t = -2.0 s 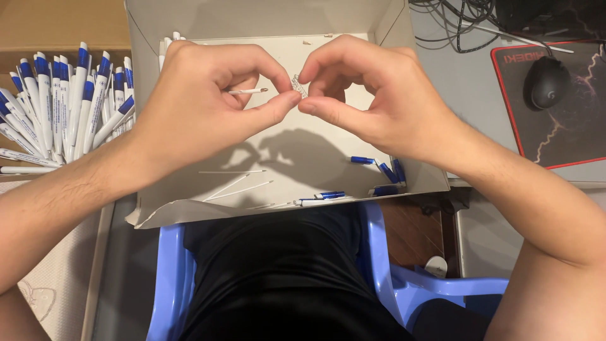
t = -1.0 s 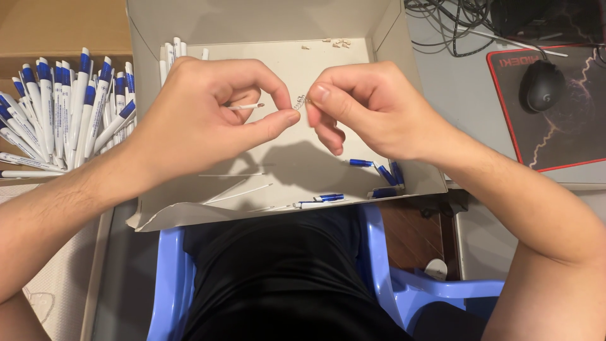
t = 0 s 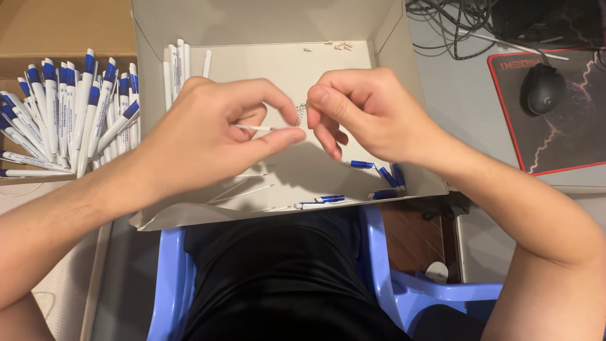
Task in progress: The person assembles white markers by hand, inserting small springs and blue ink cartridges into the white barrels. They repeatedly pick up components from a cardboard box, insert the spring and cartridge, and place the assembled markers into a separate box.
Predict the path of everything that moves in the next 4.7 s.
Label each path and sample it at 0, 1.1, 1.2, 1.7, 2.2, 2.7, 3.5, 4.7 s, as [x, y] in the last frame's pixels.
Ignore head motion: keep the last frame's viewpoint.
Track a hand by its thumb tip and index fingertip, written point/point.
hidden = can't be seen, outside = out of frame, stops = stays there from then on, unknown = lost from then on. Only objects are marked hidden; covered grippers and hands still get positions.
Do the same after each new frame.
thin white ink refill: [250, 127] [252, 124] [251, 123] [249, 116] [249, 118] [250, 114] stops
small metal spring: [303, 109] [299, 115] [299, 114] [315, 105] [307, 113] stops
left hand: [299, 136]/[288, 133] [298, 119]/[292, 114] [297, 120]/[291, 119] [304, 127]/[295, 129] [307, 123]/[300, 118] [306, 130]/[305, 138] [305, 124]/[298, 126] [291, 120]/[303, 138]
right hand: [309, 93]/[315, 129] [309, 104]/[312, 118] [315, 104]/[312, 120] [313, 115]/[317, 103] [314, 116]/[315, 112] [313, 115]/[318, 106] [319, 115]/[317, 119] [318, 103]/[324, 108]

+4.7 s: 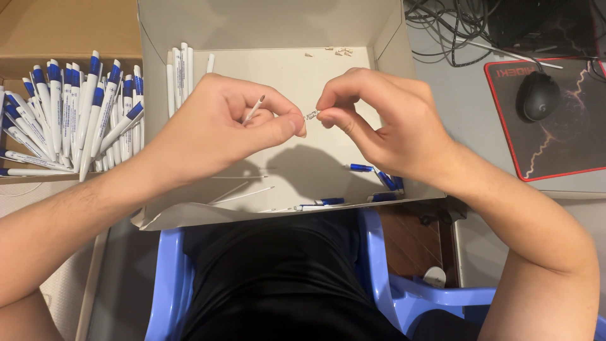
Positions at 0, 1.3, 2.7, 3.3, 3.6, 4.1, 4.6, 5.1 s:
thin white ink refill: [252, 113] [263, 143] [258, 142] [261, 133] [271, 127] [273, 134] stops
small metal spring: [312, 115] [309, 131] [311, 127] [309, 126] [313, 123] [313, 124] [308, 131] [305, 131]
left hand: [294, 122]/[305, 140] [295, 129]/[285, 137] [300, 130]/[306, 134] [300, 133]/[298, 132] [304, 143]/[295, 120] [295, 140]/[294, 135] [295, 141]/[296, 134] [298, 144]/[298, 138]
right hand: [321, 106]/[326, 111] [326, 137]/[316, 135] [319, 137]/[310, 120] [316, 130]/[313, 121] [323, 116]/[326, 120] [324, 120]/[328, 119] [317, 129]/[321, 123] [311, 129]/[317, 127]

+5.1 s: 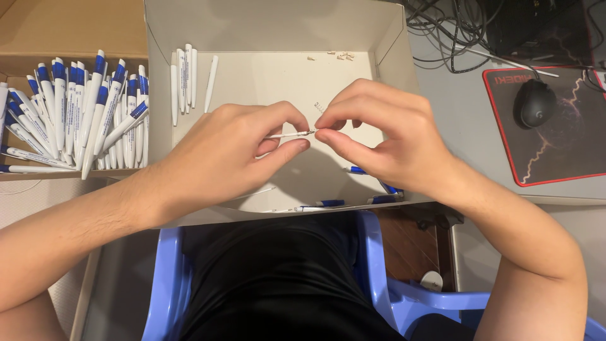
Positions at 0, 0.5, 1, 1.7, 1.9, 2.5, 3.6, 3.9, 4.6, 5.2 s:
thin white ink refill: [282, 135] [264, 90] [304, 105] [351, 100] [346, 103] [338, 110] [326, 143] [319, 147] hidden hidden
small metal spring: [310, 133] [271, 84] [317, 95] [350, 81] [342, 85] [322, 98] hidden hidden hidden hidden
white pen barrel: [188, 73] [188, 73] [188, 73] [213, 88] [221, 93] [238, 104] [263, 159] [271, 168] [256, 162] [245, 165]
blue pen top with white clip: [357, 170] [357, 170] [357, 170] [357, 170] [357, 170] [357, 170] [357, 170] [357, 170] [362, 170] [348, 105]
left hand: [302, 144]/[302, 139] [262, 98]/[273, 92] [307, 110]/[307, 109] [207, 79]/[204, 82] [217, 79]/[199, 73] [239, 105]/[227, 108] [257, 159]/[259, 151] [266, 171]/[267, 161] [259, 171]/[254, 162] [253, 172]/[255, 163]
right hand: [316, 130]/[322, 128] [325, 143]/[323, 134] [313, 157]/[301, 136] [347, 118]/[341, 124] [346, 120]/[348, 132] [350, 125]/[346, 132] [343, 146]/[335, 147] [318, 156]/[305, 139] [353, 174]/[368, 163] [353, 120]/[349, 109]

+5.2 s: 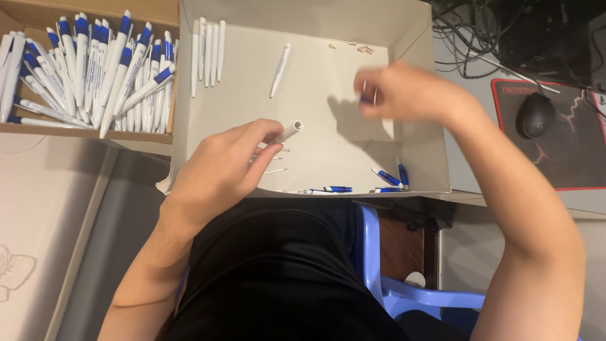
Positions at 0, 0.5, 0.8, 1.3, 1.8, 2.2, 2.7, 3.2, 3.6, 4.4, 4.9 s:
white pen barrel: [282, 135] [285, 135] [289, 132] [291, 129] [294, 135] [293, 136] [291, 137] [291, 132] [294, 132] stops
blue pen top with white clip: [367, 97] [365, 97] [364, 98] [361, 99] [351, 118] [348, 124] [355, 130] [380, 101] [363, 107] [350, 119] [349, 122]
small beige plastic click piece: [332, 46] [335, 42] [336, 39] [326, 101] [310, 115] [307, 117] [308, 120] [316, 118] [321, 120] [323, 122] [324, 123]
left hand: [274, 149]/[277, 141] [278, 146]/[276, 140] [280, 144]/[279, 136] [277, 142]/[281, 130] [278, 146]/[284, 134] [276, 145]/[284, 136] [279, 146]/[287, 135] [279, 145]/[286, 131] [278, 142]/[288, 131] stops
right hand: [369, 112]/[366, 101] [342, 43]/[345, 42] [341, 44]/[340, 47] [336, 108]/[336, 110] [320, 127]/[318, 122] [320, 127]/[316, 123] [323, 138]/[315, 125] [365, 105]/[339, 100] [358, 114]/[347, 105] [342, 128]/[335, 119] [342, 131]/[332, 121]

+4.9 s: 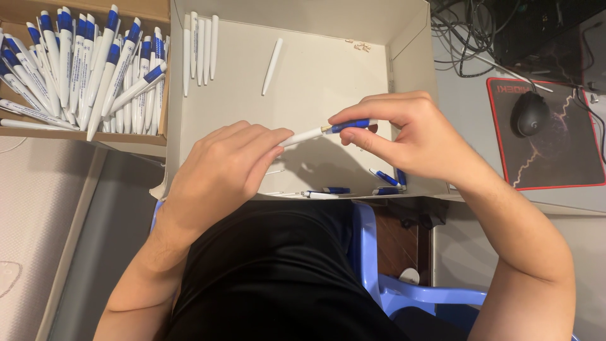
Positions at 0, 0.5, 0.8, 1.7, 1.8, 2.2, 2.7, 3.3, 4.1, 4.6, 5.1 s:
white pen barrel: [295, 138] [298, 141] [299, 141] [304, 124] [308, 124] [313, 124] [309, 110] [311, 103] [313, 110] [315, 114] [313, 120]
blue pen top with white clip: [350, 126] [346, 132] [345, 135] [339, 127] [341, 126] [337, 127] [342, 115] [345, 107] [344, 115] [344, 116] [340, 123]
left hand: [276, 148]/[287, 139] [277, 148]/[288, 143] [277, 146]/[287, 142] [296, 133]/[300, 120] [295, 133]/[306, 122] [311, 135]/[304, 127] [322, 115]/[325, 110] [321, 111]/[321, 107] [322, 111]/[319, 113] [326, 127]/[322, 116] [323, 127]/[325, 117]
right hand: [343, 136]/[332, 125] [338, 141]/[327, 131] [338, 143]/[324, 131] [351, 127]/[331, 134] [353, 123]/[330, 135] [343, 113]/[352, 150] [347, 128]/[339, 111] [357, 113]/[352, 119] [351, 124]/[349, 114] [355, 119]/[349, 123] [354, 117]/[354, 144]

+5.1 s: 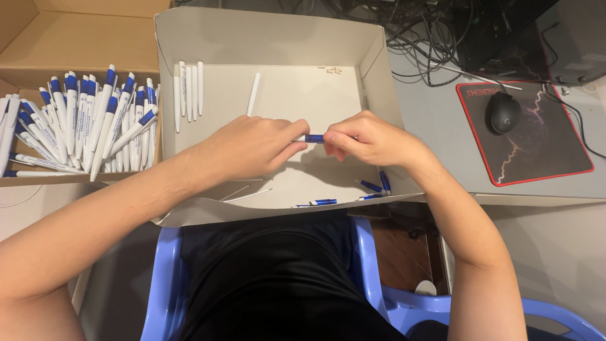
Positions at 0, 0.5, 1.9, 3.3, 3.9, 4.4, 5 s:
white pen barrel: [291, 139] [290, 140] [289, 140] [292, 137] [298, 147] [302, 151] [296, 156]
blue pen top with white clip: [315, 138] [316, 140] [317, 141] [320, 137] [327, 150] [326, 152] [320, 160]
left hand: [299, 144]/[302, 135] [297, 139]/[304, 135] [294, 140]/[306, 135] [301, 142]/[308, 135] [308, 150]/[309, 150] [308, 160]/[311, 147] [304, 162]/[298, 156]
right hand: [326, 132]/[331, 156] [325, 143]/[319, 141] [325, 149]/[318, 141] [333, 143]/[325, 133] [337, 155]/[327, 141] [337, 152]/[330, 155] [332, 160]/[325, 165]

